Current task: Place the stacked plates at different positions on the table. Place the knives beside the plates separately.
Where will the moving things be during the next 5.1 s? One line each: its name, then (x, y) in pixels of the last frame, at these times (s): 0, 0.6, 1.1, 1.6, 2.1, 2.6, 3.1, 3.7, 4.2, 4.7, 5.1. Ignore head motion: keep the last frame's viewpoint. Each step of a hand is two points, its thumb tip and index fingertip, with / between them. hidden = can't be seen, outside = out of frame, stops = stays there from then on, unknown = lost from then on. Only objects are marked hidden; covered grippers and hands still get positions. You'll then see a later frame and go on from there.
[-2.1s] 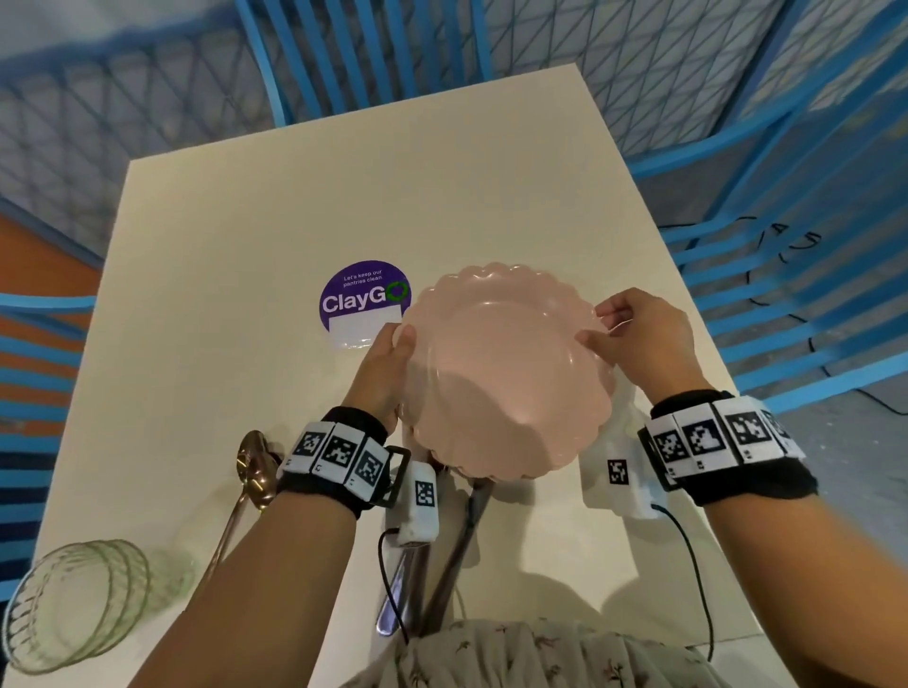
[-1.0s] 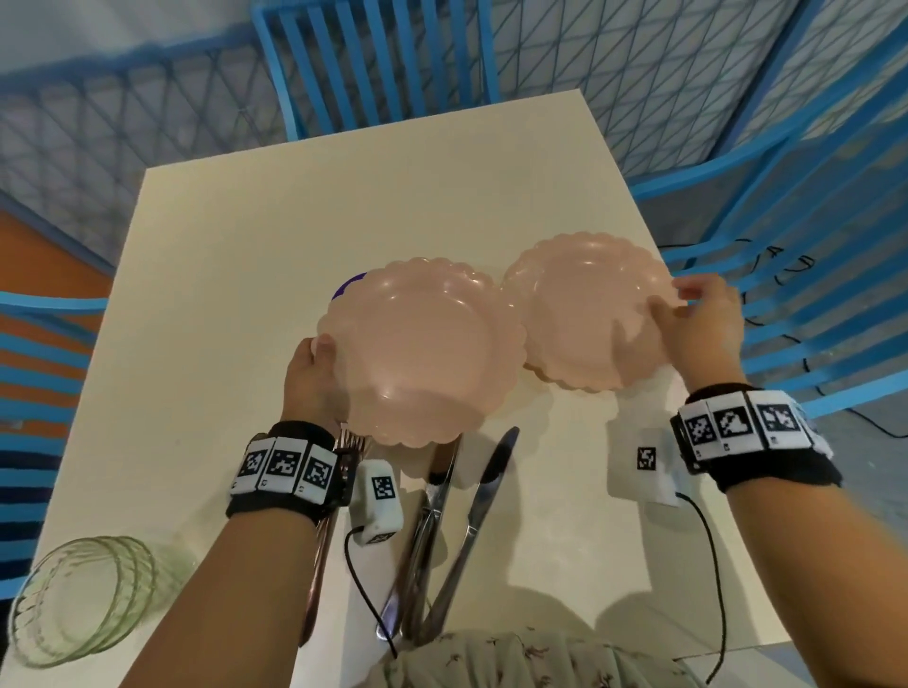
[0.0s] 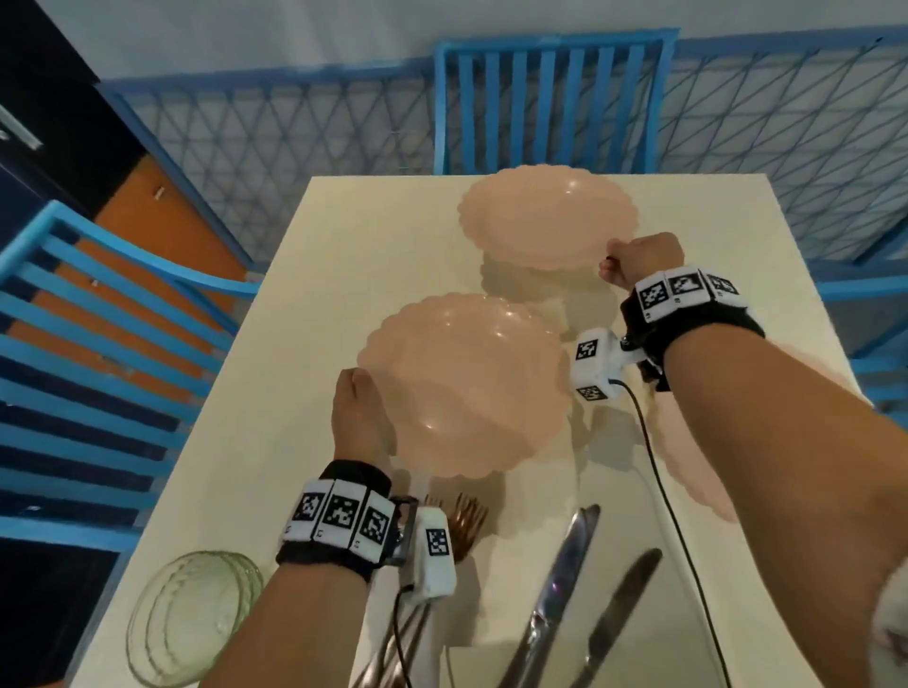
pink scalloped plate: (548, 217) (528, 231) stops
pink scalloped plate: (465, 383) (460, 377) (472, 371) hidden hidden hidden (291, 404) stops
silver table knife: (613, 624) (613, 624) (613, 624) (613, 624) (613, 624) (613, 624) (613, 624) (613, 624) (582, 663) (580, 647) (597, 609)
silver table knife: (550, 603) (550, 603) (550, 603) (550, 603) (550, 603) (550, 603) (550, 603) (550, 603) (557, 605) (545, 588) (557, 554)
silver table knife: (559, 606) (559, 606) (559, 606) (559, 606) (559, 606) (559, 606) (559, 606) (559, 606) (569, 587) (549, 582) (558, 538)
right hand: (611, 242)/(618, 250) (581, 259)/(581, 253) (559, 328)/(570, 341) unknown

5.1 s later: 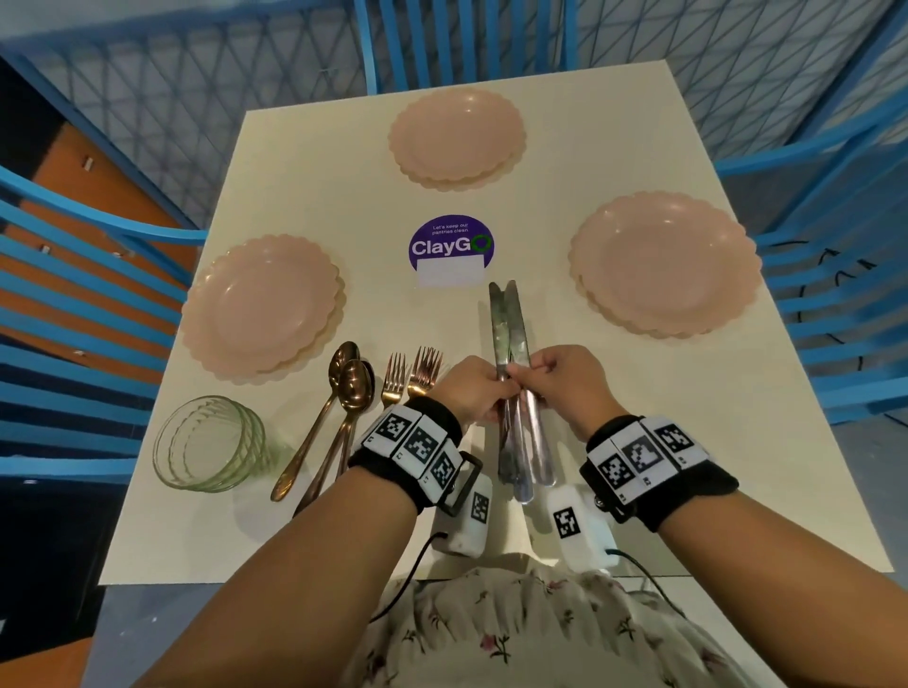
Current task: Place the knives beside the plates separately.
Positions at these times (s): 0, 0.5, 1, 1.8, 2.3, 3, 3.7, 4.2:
silver table knife: (526, 383) (611, 211) (625, 183) (628, 178) (627, 173) (643, 158) stops
silver table knife: (508, 390) (506, 270) (527, 260) (526, 263) (519, 266) (514, 264) (439, 222) (394, 146)
silver table knife: (511, 386) (511, 290) (526, 282) (525, 282) (519, 285) (513, 282) (415, 233) (156, 132)
left hand: (519, 388)/(520, 400) (522, 269)/(534, 278) (544, 249)/(558, 261) (546, 246)/(557, 256) (538, 250)/(551, 259) (530, 249)/(545, 258) (434, 209)/(451, 219) (166, 86)/(189, 123)
right hand: (506, 366)/(528, 391) (627, 206)/(623, 213) (638, 179)/(632, 181) (640, 182)/(630, 172) (648, 183)/(636, 182) (622, 154)/(620, 147) (454, 256)/(449, 248) (409, 165)/(388, 161)

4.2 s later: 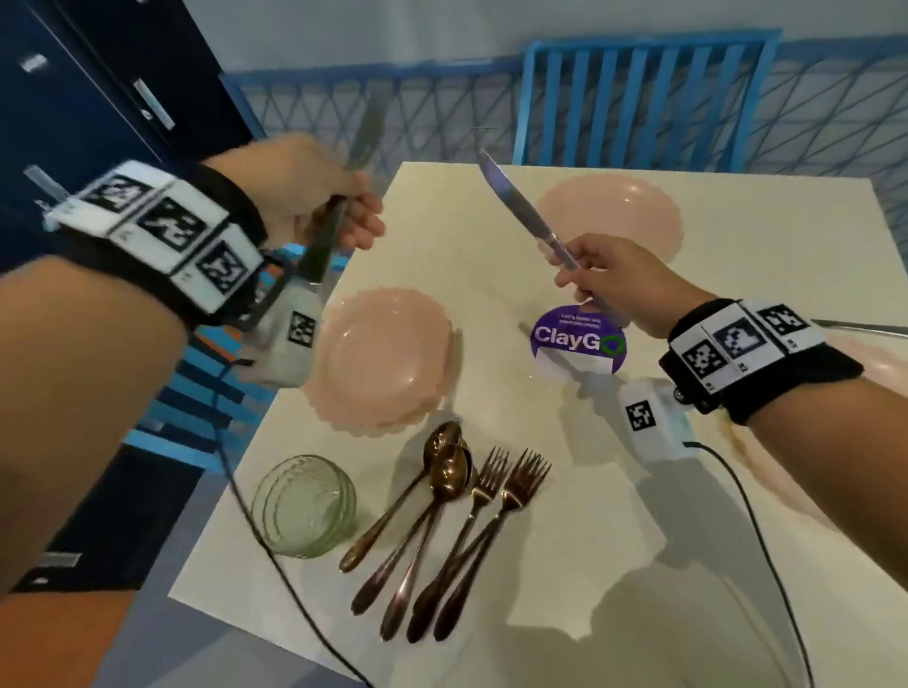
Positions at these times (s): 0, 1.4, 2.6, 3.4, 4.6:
silver table knife: (553, 241) (470, 211) (490, 276) (506, 236) (517, 233)
silver table knife: (340, 199) (331, 245) (344, 245) (364, 242) (366, 245)
left hand: (370, 173)/(380, 210) (346, 238)/(349, 260) (359, 237)/(363, 258) (378, 235)/(381, 256) (380, 238)/(384, 257)
right hand: (570, 270)/(549, 261) (467, 229)/(469, 227) (481, 249)/(481, 244) (504, 210)/(511, 195) (516, 205)/(523, 190)

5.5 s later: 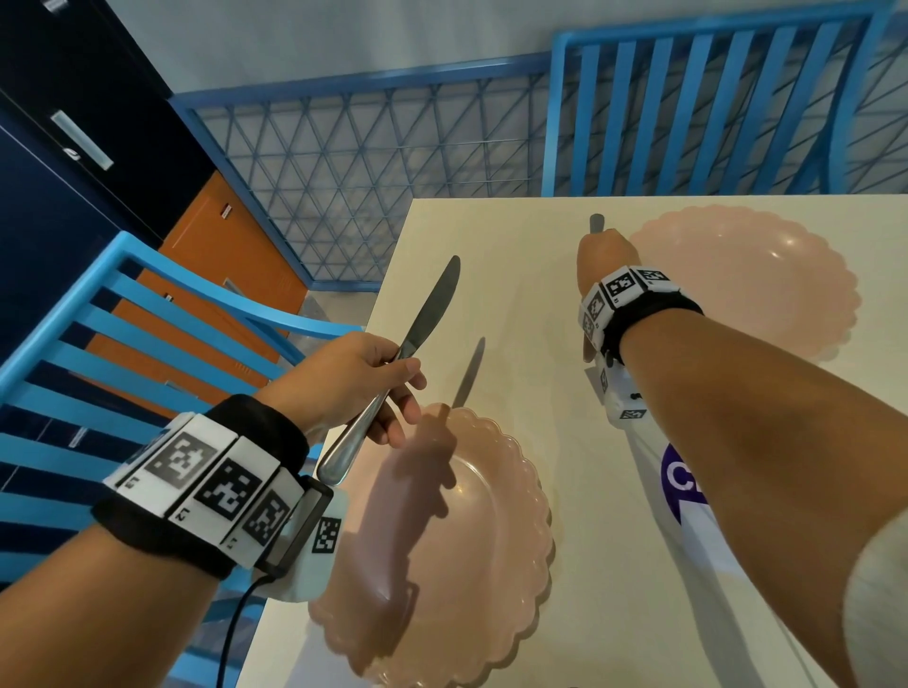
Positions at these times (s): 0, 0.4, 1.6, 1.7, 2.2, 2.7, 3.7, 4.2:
silver table knife: (396, 367) (393, 370) outside outside outside outside outside outside
left hand: (420, 355)/(426, 382) (417, 357)/(424, 388) outside outside outside outside outside outside
right hand: (596, 261)/(599, 249) (580, 256)/(591, 244) outside outside outside outside outside outside

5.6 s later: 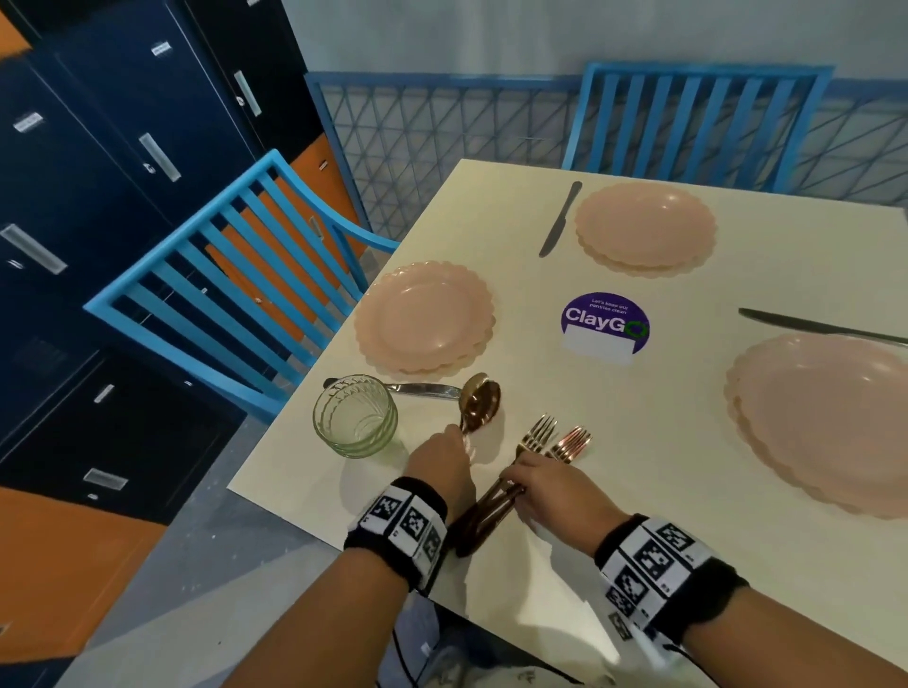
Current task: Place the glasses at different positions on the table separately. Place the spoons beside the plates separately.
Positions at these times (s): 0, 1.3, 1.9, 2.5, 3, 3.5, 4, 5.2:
silver table knife: (402, 387) (402, 387) (402, 387) (402, 387) (402, 387) (407, 383) (373, 383) (371, 377)
stack of green glasses: (356, 416) (365, 420) (622, 427) (649, 438) stops
copper spoon: (468, 430) (292, 327) (351, 314) (370, 317) (320, 306) (306, 300) (303, 298) (290, 300)
pair of gold spoons: (463, 426) (279, 335) (336, 322) (353, 321) (303, 312) (294, 308) (291, 305) (277, 308)
left hand: (454, 465)/(453, 442) (293, 343)/(297, 354) (352, 329)/(351, 341) (370, 332)/(368, 346) (321, 320)/(326, 333) (307, 316)/(310, 324) (306, 313)/(306, 325) (289, 314)/(295, 327)
right hand: (514, 489)/(494, 475) (365, 470)/(369, 399) (572, 486)/(614, 421) (614, 497)/(670, 429) (404, 397)/(386, 380) (369, 369)/(368, 369) (373, 374)/(372, 373) (357, 369)/(363, 363)

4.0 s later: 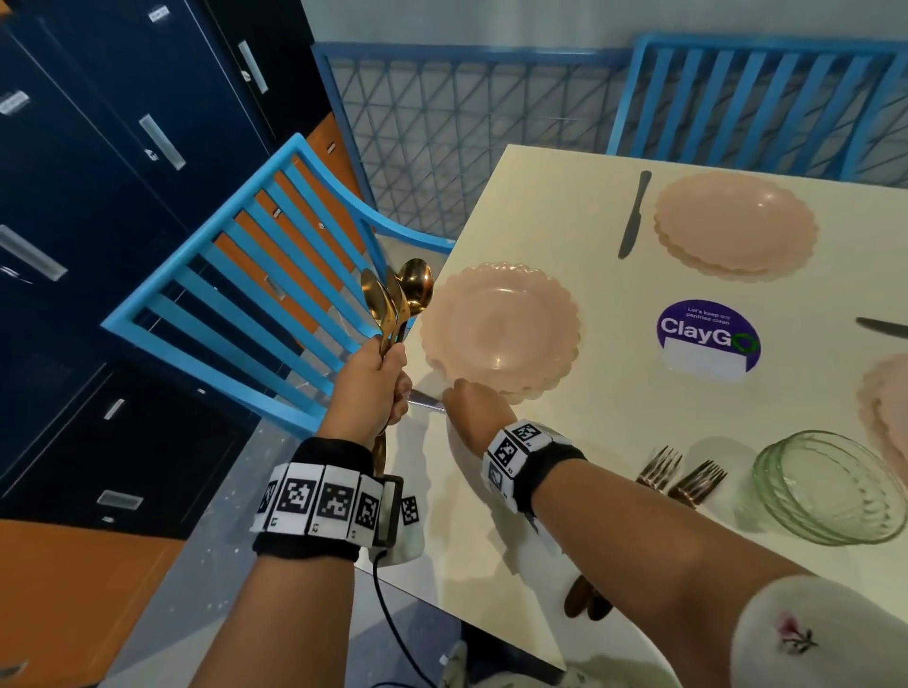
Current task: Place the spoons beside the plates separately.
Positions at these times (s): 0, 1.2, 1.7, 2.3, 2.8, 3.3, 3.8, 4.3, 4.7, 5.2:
silver table knife: (443, 404) (429, 393) (428, 392) (468, 403) stops
copper spoon: (402, 326) (388, 330) (393, 330) (459, 343) (489, 371) (458, 422) (442, 419) (446, 423) stops
pair of gold spoons: (386, 335) (372, 340) (376, 340) (432, 356) (462, 369) (391, 341) stops
left hand: (403, 343)/(406, 358) (386, 346)/(394, 361) (393, 347)/(398, 362) (448, 357)/(460, 381) (472, 377)/(483, 398) (390, 346)/(395, 361) (385, 349)/(387, 361) stops
right hand: (458, 401)/(452, 399) (437, 396)/(439, 386) (439, 396)/(435, 387) (465, 354)/(463, 343) (504, 407)/(487, 395) (469, 428)/(473, 428) (441, 409)/(432, 402) (449, 415)/(443, 407) (452, 381)/(441, 362) (449, 376)/(441, 354)

